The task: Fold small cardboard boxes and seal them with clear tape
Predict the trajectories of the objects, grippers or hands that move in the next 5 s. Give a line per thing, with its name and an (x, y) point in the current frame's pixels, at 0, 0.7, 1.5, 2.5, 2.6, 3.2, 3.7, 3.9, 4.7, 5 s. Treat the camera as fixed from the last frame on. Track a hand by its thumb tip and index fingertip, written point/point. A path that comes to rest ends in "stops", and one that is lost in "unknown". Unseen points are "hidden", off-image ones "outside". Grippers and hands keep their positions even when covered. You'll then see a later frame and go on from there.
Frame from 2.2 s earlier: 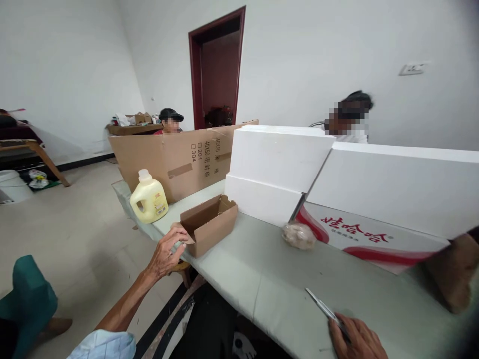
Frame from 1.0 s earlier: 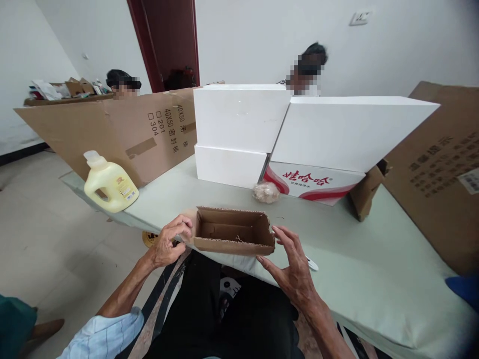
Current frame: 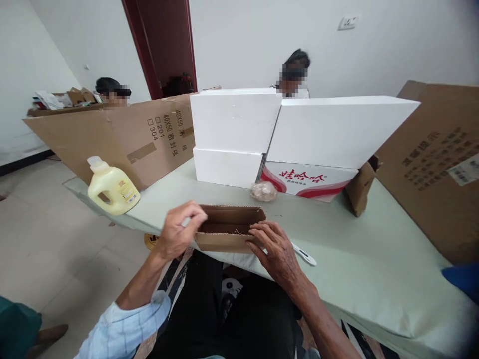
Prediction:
small brown cardboard box: (228, 228) (228, 227) (231, 229) (237, 231) (237, 229) (240, 237) (238, 238) (234, 234) (228, 230) (227, 230)
white utility knife: (302, 254) (302, 254) (302, 254) (302, 254) (302, 254) (302, 254) (297, 242) (296, 238) (291, 228) (259, 228)
left hand: (205, 212)/(203, 225) (218, 232)/(223, 225) (227, 216)/(219, 227) (207, 252)/(205, 214) (205, 246)/(204, 212) (203, 268)/(205, 216) (206, 257)/(202, 207) (206, 255)/(199, 206) (202, 253)/(197, 217) (202, 254)/(194, 224)
right hand: (250, 239)/(246, 234) (247, 239)/(243, 231) (247, 240)/(245, 235) (249, 250)/(255, 224) (251, 249)/(254, 222) (281, 232)/(258, 235) (281, 227)/(260, 244) (274, 229)/(261, 245) (296, 234)/(295, 237) (276, 234)/(269, 228)

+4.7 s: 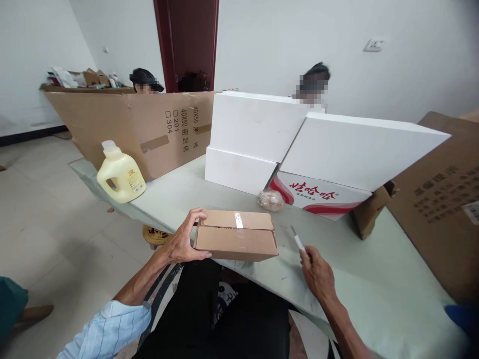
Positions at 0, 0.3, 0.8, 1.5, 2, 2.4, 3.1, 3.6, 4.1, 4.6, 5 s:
white utility knife: (299, 242) (277, 241) (257, 244) (259, 237) (256, 239) (261, 237) (316, 268) stops
left hand: (207, 255)/(206, 218) (207, 257)/(203, 225) (206, 259)/(202, 233) (206, 259)/(202, 233) (206, 259)/(202, 233) (205, 260)/(202, 234) (205, 262)/(203, 233) (213, 249)/(217, 232) (239, 238)/(243, 237) (242, 232)/(244, 240) (244, 237)/(241, 247)
right hand: (302, 249)/(299, 251) (289, 248)/(281, 241) (276, 252)/(267, 245) (273, 245)/(268, 239) (271, 244)/(266, 242) (283, 237)/(276, 244) (302, 254)/(300, 245) (259, 246)/(255, 234) (257, 241)/(250, 238) (254, 238)/(248, 237) (254, 237)/(249, 237)

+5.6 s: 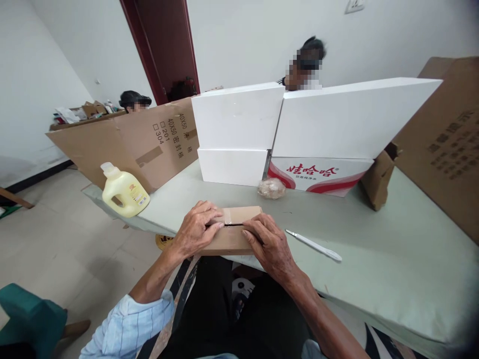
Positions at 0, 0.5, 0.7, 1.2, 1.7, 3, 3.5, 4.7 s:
small brown cardboard box: (227, 230) (227, 236) (227, 235) (227, 236) (225, 236) (222, 236) (231, 235) (247, 224)
left hand: (221, 222)/(226, 219) (223, 229)/(227, 231) (227, 226)/(229, 233) (227, 221)/(227, 230) (220, 223)/(223, 224) (196, 232)/(205, 231) (188, 252)/(191, 231) (209, 235)/(214, 212)
right hand: (246, 228)/(242, 229) (248, 236)/(242, 238) (247, 236)/(241, 236) (246, 238)/(240, 236) (247, 238)/(241, 237) (243, 255)/(248, 251) (254, 246)/(261, 226) (280, 235)/(290, 216)

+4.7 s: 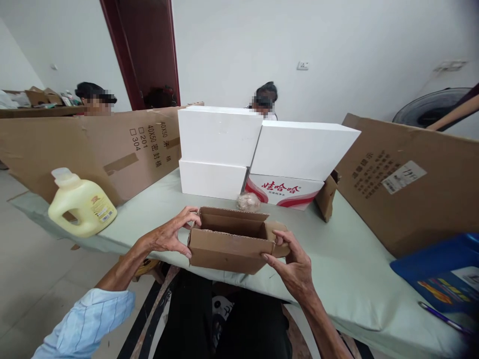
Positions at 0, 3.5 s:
small brown cardboard box: (233, 241) (347, 193)
left hand: (194, 255)/(198, 229) (211, 250)/(211, 252)
right hand: (263, 250)/(271, 232) (346, 215)/(341, 221)

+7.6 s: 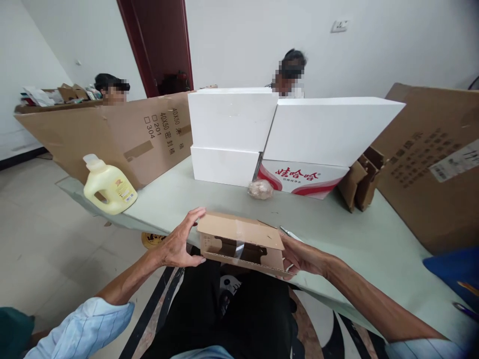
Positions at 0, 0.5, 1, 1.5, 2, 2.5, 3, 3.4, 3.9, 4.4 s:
small brown cardboard box: (242, 245) (234, 236) (236, 228) (234, 225) (234, 223) (233, 222) (232, 221) (234, 233) (238, 229) (240, 228)
strip of clear tape: (239, 248) (239, 248) (239, 248) (239, 248) (238, 213) (237, 217) (238, 212) (267, 186) (265, 175) hidden
left hand: (202, 257)/(207, 211) (208, 243)/(208, 205) (213, 231)/(212, 199) (217, 235)/(219, 203) (218, 233)/(220, 201) (214, 240)/(221, 201) (214, 237)/(225, 204) (204, 242)/(221, 213) (207, 236)/(226, 209) (211, 236)/(227, 209)
right hand: (271, 226)/(260, 254) (266, 226)/(266, 213) (254, 220)/(253, 209) (245, 216)/(243, 210) (240, 214)/(234, 215) (239, 215)/(234, 217) (238, 216)/(236, 222) (267, 179)/(269, 184) (269, 172)/(268, 176) (262, 190)/(259, 191)

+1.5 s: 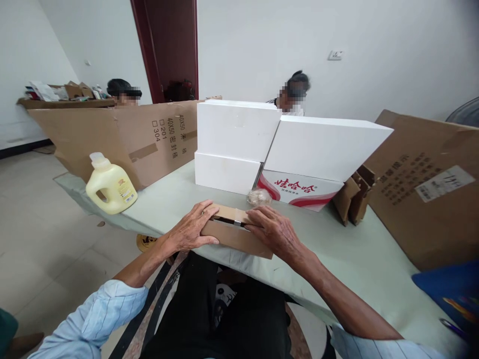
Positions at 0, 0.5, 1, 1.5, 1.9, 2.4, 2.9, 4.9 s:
strip of clear tape: (238, 222) (238, 220) (238, 223) (239, 218) (266, 194) (264, 183) hidden hidden
left hand: (218, 240)/(221, 209) (219, 239)/(222, 207) (215, 245)/(223, 207) (215, 242)/(227, 211) (205, 247)/(224, 219) (208, 241)/(228, 215) (211, 241)/(229, 215) (213, 242)/(228, 210)
right hand: (247, 223)/(244, 217) (243, 221)/(236, 222) (241, 221)/(236, 223) (240, 223)/(238, 228) (268, 189)/(269, 194) (269, 183)/(267, 186) (261, 199)/(258, 199) (263, 197)/(263, 190)

